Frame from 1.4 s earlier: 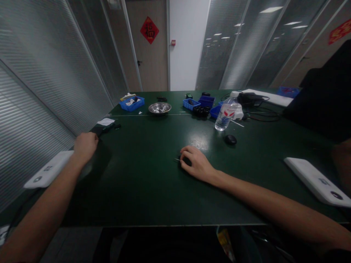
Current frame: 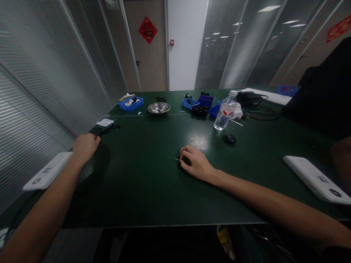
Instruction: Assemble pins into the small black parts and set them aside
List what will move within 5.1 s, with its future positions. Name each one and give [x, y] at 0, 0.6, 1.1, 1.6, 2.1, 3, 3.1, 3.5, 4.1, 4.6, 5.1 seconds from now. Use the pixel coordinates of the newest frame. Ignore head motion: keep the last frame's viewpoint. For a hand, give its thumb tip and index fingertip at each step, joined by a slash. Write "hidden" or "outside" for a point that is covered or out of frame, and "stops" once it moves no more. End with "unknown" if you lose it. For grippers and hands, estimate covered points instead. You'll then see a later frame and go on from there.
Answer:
small black plastic part: hidden hidden [169, 161] [170, 161] [170, 162] [170, 164] [170, 164] [172, 166] [174, 169] stops
thin metal pin tool: [178, 159] [177, 159] [177, 160] [178, 159] [177, 161] [176, 164] [176, 163] [176, 165] stops
left hand: [102, 138]/[95, 143] [100, 141]/[92, 145] [166, 165]/[171, 163] [169, 165]/[173, 158] [169, 165]/[172, 162] [170, 166]/[174, 163] [170, 167]/[174, 163] [170, 168]/[176, 165] stops
right hand: [182, 162]/[181, 161] [182, 162]/[181, 161] [182, 162]/[181, 161] [182, 162]/[182, 162] [182, 164]/[182, 164] [181, 166]/[181, 165] [181, 166]/[181, 165] [181, 168]/[180, 166] stops

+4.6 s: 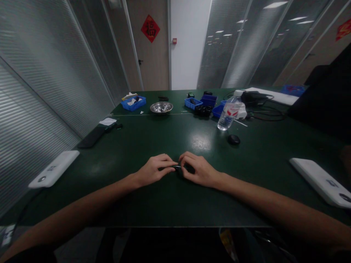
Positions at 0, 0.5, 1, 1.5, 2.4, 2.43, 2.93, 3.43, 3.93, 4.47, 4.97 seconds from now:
small black plastic part: [178, 168] [179, 169] [178, 169] [174, 169] [174, 169] [174, 169] [168, 164] [130, 140] [100, 140] stops
thin metal pin tool: [179, 167] [180, 167] [179, 164] [179, 161] [181, 158] stops
left hand: [174, 170]/[180, 166] [175, 171]/[182, 166] [175, 171]/[181, 167] [170, 161]/[175, 161] [161, 155]/[166, 148] [161, 155]/[166, 148] [171, 168]/[171, 165] [131, 144]/[134, 140] [102, 142]/[102, 138] stops
right hand: [184, 171]/[182, 170] [183, 171]/[182, 169] [182, 171]/[181, 168] [183, 165]/[183, 163] [185, 161]/[185, 159] stops

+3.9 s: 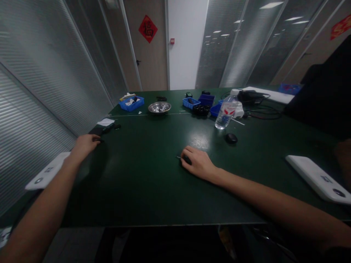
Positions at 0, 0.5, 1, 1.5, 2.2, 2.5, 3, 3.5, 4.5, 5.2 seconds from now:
small black plastic part: [98, 140] [97, 139] [97, 140] [98, 140] [106, 140] [109, 141] [175, 163] [172, 163] [172, 164] [170, 167]
thin metal pin tool: [179, 157] [179, 157] [179, 157] [179, 158] [179, 158] [179, 158] [179, 158] [179, 157] [179, 164] [177, 165]
left hand: [100, 142]/[100, 138] [99, 141]/[99, 138] [98, 142]/[98, 138] [98, 141]/[98, 139] [98, 142]/[99, 142] [109, 141]/[111, 140] [170, 171]/[180, 164] [167, 164]/[172, 156] [168, 166]/[173, 162] [170, 170]/[174, 167]
right hand: [183, 161]/[182, 158] [183, 161]/[182, 158] [183, 161]/[182, 158] [183, 161]/[182, 158] [183, 161]/[182, 159] [183, 161]/[183, 159] [183, 160]/[183, 159] [183, 160]/[182, 158] [185, 166]/[183, 165] [183, 169]/[182, 166]

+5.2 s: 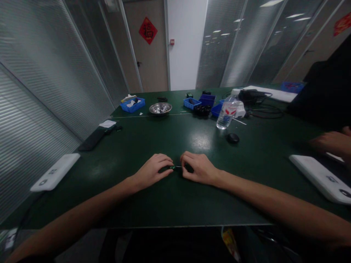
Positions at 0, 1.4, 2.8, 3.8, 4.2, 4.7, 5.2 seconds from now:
small black plastic part: [172, 168] [177, 168] [175, 169] [173, 168] [173, 168] [176, 166] [118, 141]
thin metal pin tool: [179, 167] [179, 168] [178, 168] [184, 154] stops
tiny green insert: [172, 167] hidden [173, 167] [177, 160] [177, 160] hidden hidden
left hand: [172, 171]/[176, 168] [172, 171]/[179, 165] [174, 172]/[181, 164] [174, 172]/[177, 157] [173, 174]/[176, 160] [177, 170]/[181, 166] [117, 144]/[120, 140]
right hand: [185, 170]/[184, 167] [183, 172]/[182, 170] [182, 168]/[181, 166] [188, 157]/[189, 156] stops

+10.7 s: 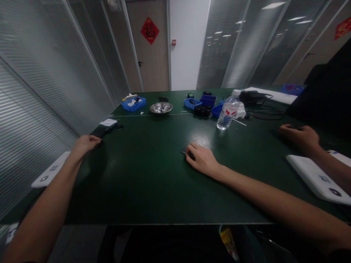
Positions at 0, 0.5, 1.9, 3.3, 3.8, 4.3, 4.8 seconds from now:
small black plastic part: [101, 141] hidden [163, 161] [163, 165] [165, 168] [166, 171] [167, 167]
thin metal pin tool: [184, 153] [184, 153] [176, 156] [170, 163] [169, 166] [169, 169] hidden
right hand: [187, 156]/[188, 154] [187, 155]/[188, 154] [181, 158]/[181, 158] [174, 166]/[174, 165] [173, 168]/[173, 169] [172, 171]/[172, 172] [172, 166]/[173, 167]

